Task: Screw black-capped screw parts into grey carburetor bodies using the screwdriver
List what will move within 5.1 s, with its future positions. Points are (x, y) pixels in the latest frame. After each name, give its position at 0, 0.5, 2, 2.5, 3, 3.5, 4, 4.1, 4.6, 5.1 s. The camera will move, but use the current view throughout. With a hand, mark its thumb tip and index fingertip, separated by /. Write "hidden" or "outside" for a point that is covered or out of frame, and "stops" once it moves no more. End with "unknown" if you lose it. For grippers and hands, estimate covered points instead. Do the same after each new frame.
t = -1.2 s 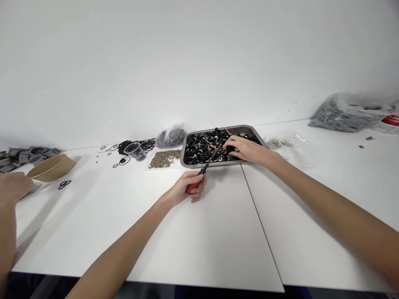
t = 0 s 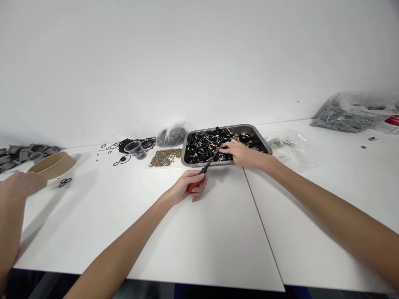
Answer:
black-capped brass screw: hidden hidden hidden hidden hidden (232, 145) (236, 139) (237, 138) (242, 132) (257, 131)
right hand: (235, 157)/(216, 152) (235, 155)/(218, 153) (234, 150)/(218, 138) (236, 143)/(228, 130) (233, 149)/(224, 140) (231, 148)/(227, 144) (235, 141)/(231, 137) (235, 141)/(232, 137) (243, 132)/(241, 131) (255, 126)/(255, 128)

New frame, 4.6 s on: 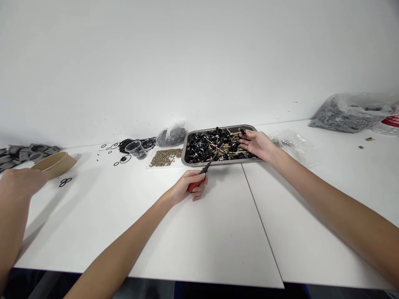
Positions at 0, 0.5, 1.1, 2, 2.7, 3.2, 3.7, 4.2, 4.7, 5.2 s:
red-handled screwdriver: (204, 169) (205, 169) (204, 170) (184, 150) (175, 151) (177, 155) (177, 154) (181, 157) (187, 158) (192, 159)
black-capped brass screw: (243, 132) (256, 131) (262, 134) (260, 136) stops
left hand: (207, 175)/(206, 183) (207, 175)/(207, 184) (206, 174)/(199, 177) (184, 157)/(178, 151) (171, 148)/(164, 148) (175, 151)/(168, 151) (175, 151)/(168, 151) (180, 155)/(174, 154) (186, 157)/(178, 156) (191, 161)/(185, 158)
right hand: (243, 132)/(241, 132) (255, 126)/(255, 128) (257, 124)/(264, 134) (251, 129)/(262, 136) stops

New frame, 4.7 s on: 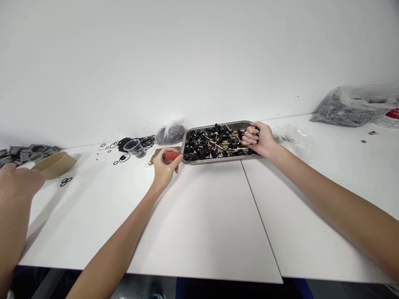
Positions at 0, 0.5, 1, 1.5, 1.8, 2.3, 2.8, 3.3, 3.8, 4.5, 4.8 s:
red-handled screwdriver: (185, 156) (190, 157) stops
black-capped brass screw: (257, 132) (257, 132) (257, 132) (257, 132) (257, 132) (255, 133) (252, 133) (251, 131) (249, 133) (244, 132) (245, 132)
left hand: (183, 155)/(176, 154) (189, 159)/(183, 156) (191, 161)/(187, 156) (185, 156)/(181, 155) stops
right hand: (248, 126)/(259, 132) (248, 125)/(259, 132) (248, 125)/(259, 133) (247, 125)/(258, 132) (247, 126)/(259, 132) (246, 126)/(258, 132) (243, 126)/(250, 131) (245, 120)/(249, 129) (244, 129)/(244, 124) (241, 125)/(236, 128) (243, 124)/(239, 128)

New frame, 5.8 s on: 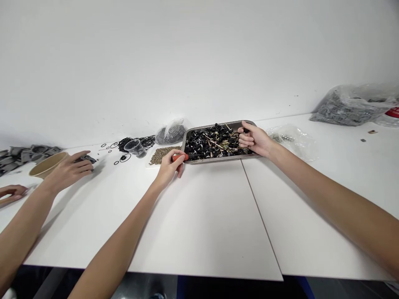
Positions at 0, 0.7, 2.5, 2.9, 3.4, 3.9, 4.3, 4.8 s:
grey carburetor body: (86, 163) (86, 163) (86, 160) (87, 160) (98, 143) (222, 191) (243, 187) (228, 194)
left hand: (186, 155)/(185, 156) (187, 156)/(185, 156) (107, 161)/(83, 158) (101, 159)/(81, 162) (103, 144)/(87, 142) (209, 193)/(208, 174) (227, 187)/(228, 172) (204, 169)/(207, 164)
right hand: (241, 121)/(243, 132) (239, 125)/(247, 133) (239, 125)/(245, 134) (238, 125)/(244, 134) (239, 125)/(245, 134) (239, 125)/(245, 133) (239, 124)/(246, 133) (233, 123)/(229, 132)

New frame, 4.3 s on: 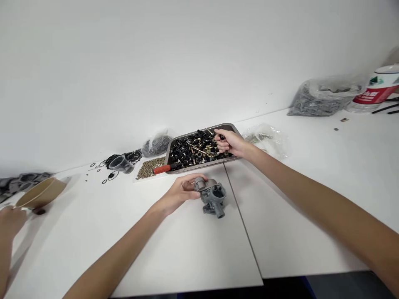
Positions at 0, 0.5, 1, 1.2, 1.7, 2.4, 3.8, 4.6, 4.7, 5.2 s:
black-capped brass screw: (223, 137) (213, 137) (175, 177) (174, 181) (178, 174) (172, 180) stops
grey carburetor body: (211, 196) (198, 205) (198, 205) (198, 205) (198, 205) (187, 199) (185, 197) stops
left hand: (202, 196)/(206, 179) (180, 180)/(183, 175) (180, 183)/(174, 174) (179, 184)/(176, 178) (173, 174)/(170, 170) (165, 175)/(164, 174) (166, 176)/(167, 174) stops
right hand: (213, 130)/(220, 138) (205, 130)/(203, 140) (164, 165)/(162, 180) (162, 174)/(158, 185) (186, 173)/(189, 175) (182, 176)/(190, 186) (183, 173)/(192, 182) (185, 171)/(192, 181) stops

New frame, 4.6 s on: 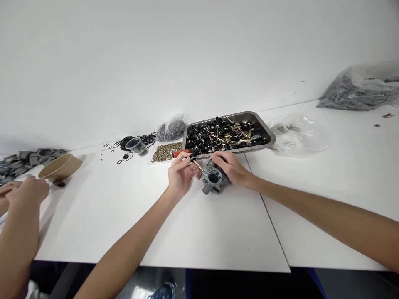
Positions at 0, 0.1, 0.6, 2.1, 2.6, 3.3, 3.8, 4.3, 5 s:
black-capped brass screw: (196, 163) (196, 163) (197, 163) (197, 163) (201, 164) (207, 169) stops
left hand: (192, 157)/(190, 158) (192, 157)/(190, 158) (192, 157)/(191, 158) (193, 152)/(188, 161) (199, 155)/(195, 165) (203, 167)/(206, 167) (202, 166)/(204, 166) (200, 164)/(201, 163) (203, 168)/(203, 166)

